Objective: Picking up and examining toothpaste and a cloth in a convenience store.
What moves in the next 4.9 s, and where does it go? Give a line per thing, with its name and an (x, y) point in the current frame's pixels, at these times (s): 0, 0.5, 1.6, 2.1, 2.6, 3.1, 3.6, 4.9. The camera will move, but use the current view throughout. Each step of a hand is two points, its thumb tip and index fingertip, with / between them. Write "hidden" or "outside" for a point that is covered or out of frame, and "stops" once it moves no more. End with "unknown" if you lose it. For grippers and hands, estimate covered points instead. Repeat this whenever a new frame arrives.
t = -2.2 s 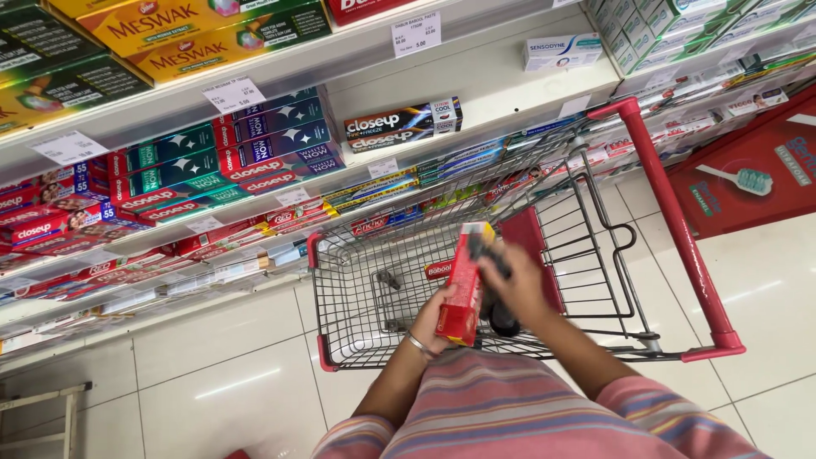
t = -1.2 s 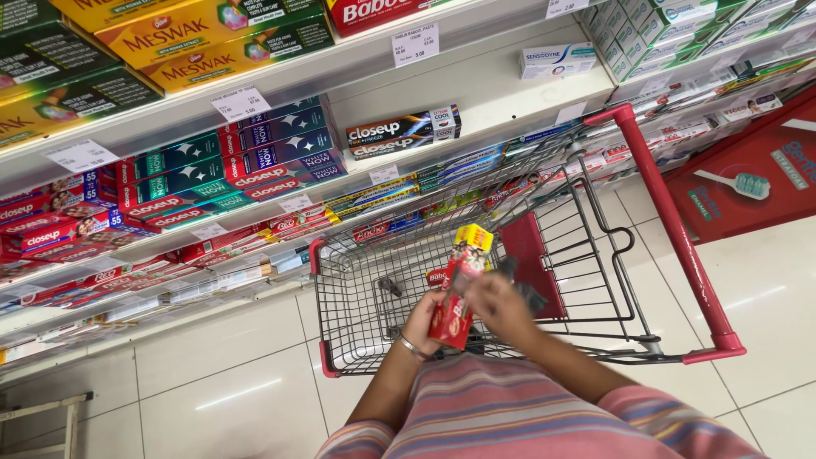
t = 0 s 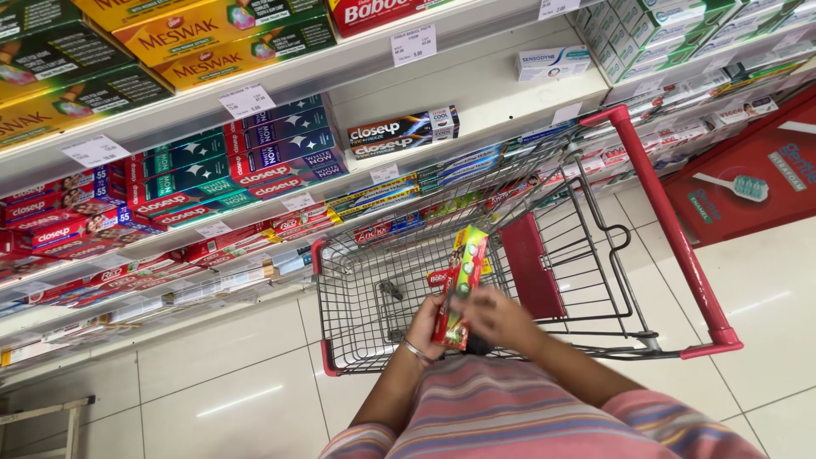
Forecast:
red Babool toothpaste box: (460, 288) (462, 292) (469, 289) (464, 289) (463, 293) (460, 295) (460, 287) (604, 297)
dark plaid cloth: (477, 334) (502, 316) (508, 296) (496, 308) (508, 310) (491, 321) (523, 286) (661, 287)
left hand: (443, 296)/(464, 299) (448, 297)/(457, 286) (461, 302)/(471, 289) (449, 288)/(466, 282) (451, 302)/(471, 293) (457, 299)/(467, 293) (446, 289)/(470, 298) (605, 313)/(612, 303)
right hand: (468, 320)/(456, 306) (478, 287)/(477, 274) (500, 248)/(505, 230) (490, 257)/(488, 244) (494, 264)/(491, 254) (483, 278)/(482, 268) (470, 310)/(461, 294) (669, 287)/(671, 276)

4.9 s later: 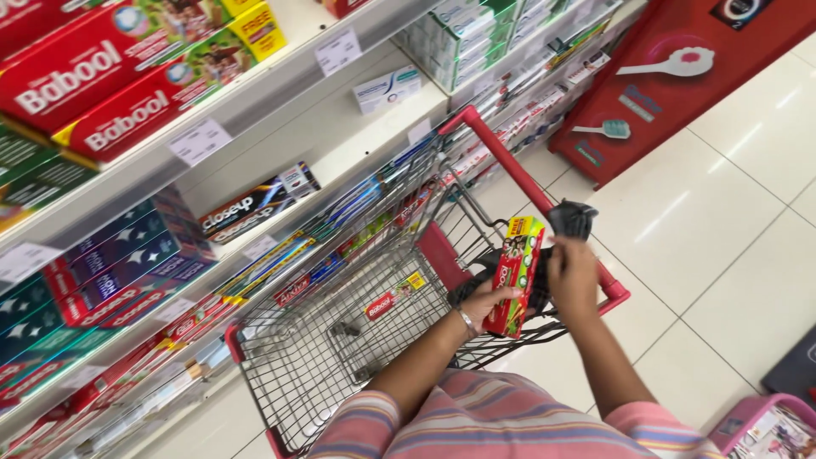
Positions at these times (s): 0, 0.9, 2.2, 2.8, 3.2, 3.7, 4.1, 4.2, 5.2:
red Babool toothpaste box: (514, 277) (364, 230) outside outside outside outside hidden hidden hidden
dark plaid cloth: (548, 255) (499, 278) stops
left hand: (518, 293)/(524, 278) (354, 279)/(339, 202) outside outside outside outside unknown
right hand: (556, 251)/(554, 241) (393, 255)/(373, 203) outside outside outside outside unknown

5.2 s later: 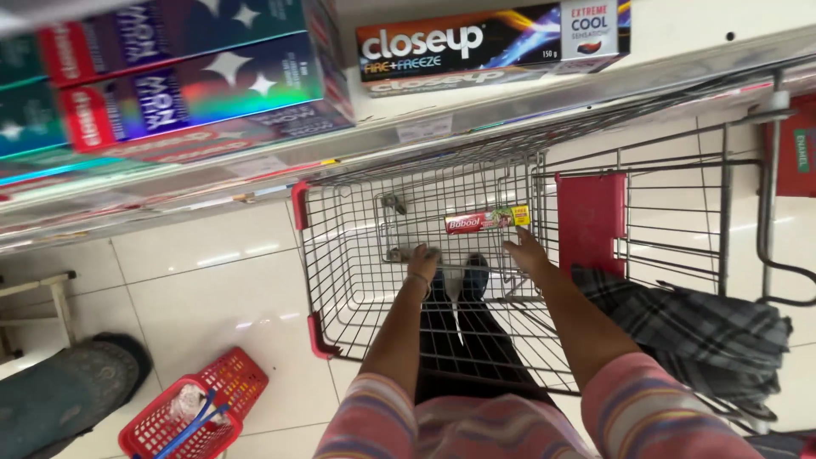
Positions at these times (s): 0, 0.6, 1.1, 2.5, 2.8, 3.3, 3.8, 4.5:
red Babool toothpaste box: (486, 221) (482, 236) (466, 285) (524, 330) (511, 300) (500, 308) (489, 281) (490, 331)
dark plaid cloth: (689, 338) (689, 338) (689, 338) (634, 365) (546, 362) (571, 352) (504, 351) (541, 331)
left hand: (439, 253)/(425, 243) (438, 231)/(443, 235) (406, 277)/(411, 277) (502, 309)/(526, 338) (473, 288)/(505, 298) (474, 311)/(490, 287) (455, 280)/(484, 298) (472, 332)/(503, 313)
right hand: (503, 243)/(519, 225) (517, 221)/(524, 221) (519, 276)/(526, 262) (702, 363)/(709, 321) (484, 384)/(488, 357) (478, 378)/(476, 359) (473, 388)/(466, 365) (543, 290)/(564, 258)

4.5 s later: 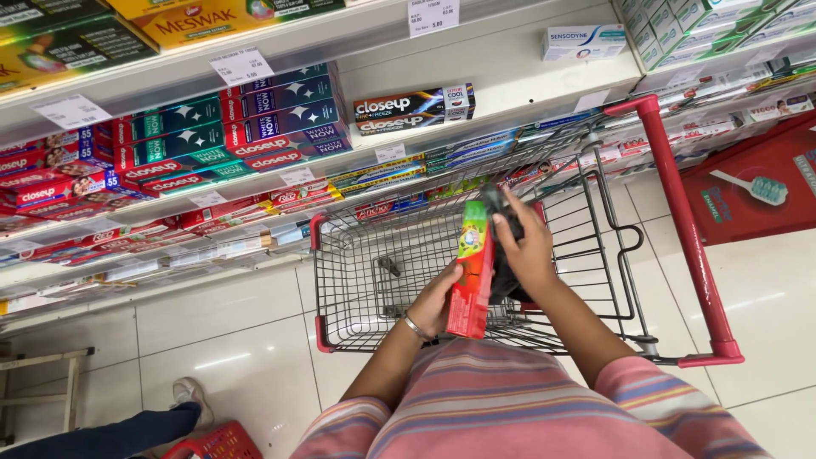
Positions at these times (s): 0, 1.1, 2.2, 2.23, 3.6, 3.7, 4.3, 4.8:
red Babool toothpaste box: (473, 269) (457, 266) (442, 257) (443, 257) (449, 269) (451, 273) (442, 254) (459, 275)
dark plaid cloth: (505, 255) (480, 242) (487, 278) (484, 281) (487, 274) (496, 274) (471, 312) (504, 303)
left hand: (458, 263)/(480, 256) (441, 262)/(462, 266) (423, 251)/(451, 260) (424, 252)/(450, 262) (416, 257)/(455, 264) (424, 265)/(454, 269) (422, 252)/(449, 255) (439, 261)/(468, 273)
right hand: (497, 220)/(504, 196) (468, 265)/(468, 256) (450, 324)/(433, 304) (452, 314)/(439, 297) (462, 284)/(452, 262) (460, 301)/(446, 280) (450, 286)/(438, 265) (466, 274)/(463, 263)

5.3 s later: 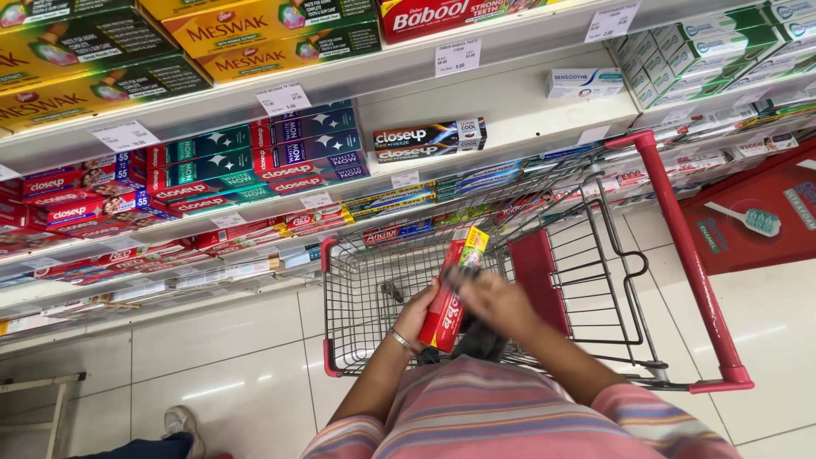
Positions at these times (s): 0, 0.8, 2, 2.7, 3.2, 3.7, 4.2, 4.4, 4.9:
red Babool toothpaste box: (453, 289) (451, 276) (454, 288) (571, 309) (605, 316) (602, 261) outside outside outside
dark plaid cloth: (479, 329) (489, 303) (485, 311) (627, 303) (619, 322) (592, 311) stops
left hand: (432, 280)/(454, 286) (433, 279)/(458, 287) (438, 283)/(459, 292) (573, 329)/(588, 309) (607, 342)/(611, 321) (556, 300)/(564, 244) outside outside outside
right hand: (464, 293)/(463, 280) (456, 332)/(447, 319) (474, 260)/(470, 255) (665, 271)/(680, 278) (635, 315)/(633, 304) (645, 268)/(659, 235) outside unknown

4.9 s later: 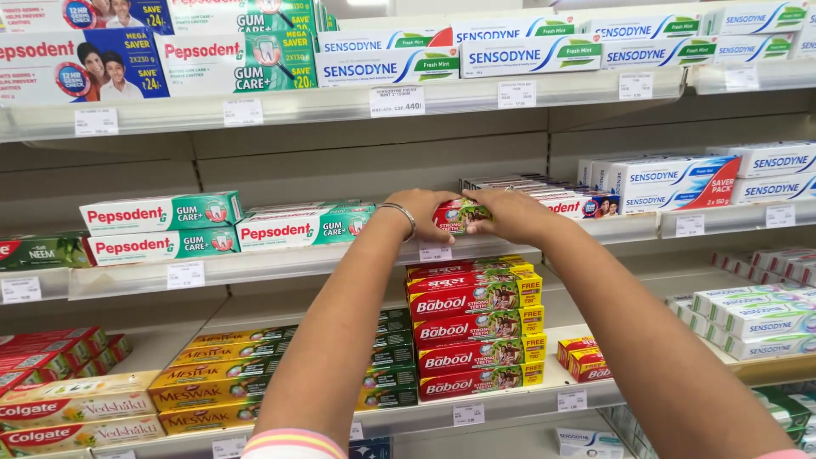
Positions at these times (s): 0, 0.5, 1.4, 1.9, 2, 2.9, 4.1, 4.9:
red Babool toothpaste box: (460, 215) (460, 208) (436, 194) hidden hidden hidden hidden hidden
yellow and green Meswak toothpaste box: (332, 329) (332, 329) (332, 329) (332, 329) hidden hidden hidden (392, 323)
left hand: (448, 246)/(458, 196) (460, 238)/(453, 194) (470, 264)/(452, 206) outside outside outside outside (337, 350)/(346, 329)
right hand: (470, 232)/(466, 189) (470, 225)/(462, 190) (465, 245)/(462, 204) outside outside outside outside (385, 355)/(375, 321)

